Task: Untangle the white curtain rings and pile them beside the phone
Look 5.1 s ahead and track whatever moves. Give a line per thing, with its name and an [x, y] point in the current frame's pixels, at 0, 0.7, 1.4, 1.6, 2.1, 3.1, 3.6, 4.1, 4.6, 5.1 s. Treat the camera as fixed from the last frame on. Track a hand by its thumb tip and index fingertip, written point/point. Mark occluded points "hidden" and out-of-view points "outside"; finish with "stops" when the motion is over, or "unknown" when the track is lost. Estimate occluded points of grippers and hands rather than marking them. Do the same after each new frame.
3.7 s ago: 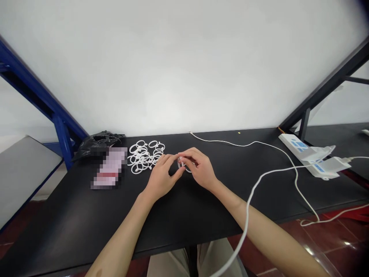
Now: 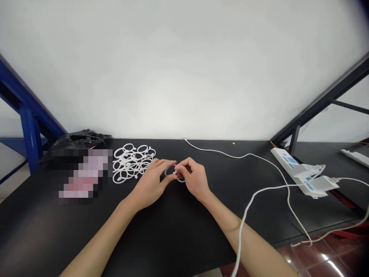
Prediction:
white curtain ring: [171, 172] [181, 175] [171, 172] [171, 172] [169, 161] [171, 170] [172, 176] [177, 165] [181, 166] [171, 169]
left hand: [175, 174]/[177, 163] [143, 152]/[137, 144] [178, 177]/[176, 164] [178, 176]/[177, 163] [174, 169]/[170, 156] [177, 176]/[175, 165] [177, 182]/[174, 172] [138, 178]/[133, 166] [136, 185]/[125, 173] [149, 196]/[146, 180]
right hand: [176, 165]/[178, 169] [170, 183]/[175, 168] [178, 164]/[178, 165] [178, 164]/[177, 166] [172, 169]/[172, 168] [176, 166]/[172, 167] [173, 170]/[172, 174] [175, 173]/[175, 167] [181, 171]/[180, 163] [178, 171]/[175, 169]

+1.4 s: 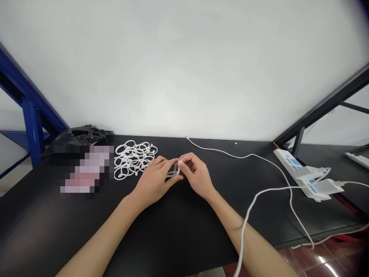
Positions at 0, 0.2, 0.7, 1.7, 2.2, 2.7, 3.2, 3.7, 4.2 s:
white curtain ring: [174, 170] [173, 170] [171, 159] [174, 168] [174, 174] [179, 163] [183, 165] [173, 168] [155, 191]
left hand: [180, 175]/[179, 162] [180, 174]/[179, 161] [176, 167]/[173, 154] [179, 174]/[177, 163] [179, 180]/[176, 170] [139, 175]/[134, 163] [138, 182]/[127, 170] [151, 193]/[148, 178] [159, 199]/[153, 178]
right hand: [180, 163]/[180, 164] [180, 163]/[179, 164] [174, 167]/[174, 167] [178, 164]/[174, 165] [176, 168]/[174, 172] [176, 172]/[177, 165] [183, 169]/[182, 161] [180, 170]/[177, 167] [162, 196]/[153, 195]

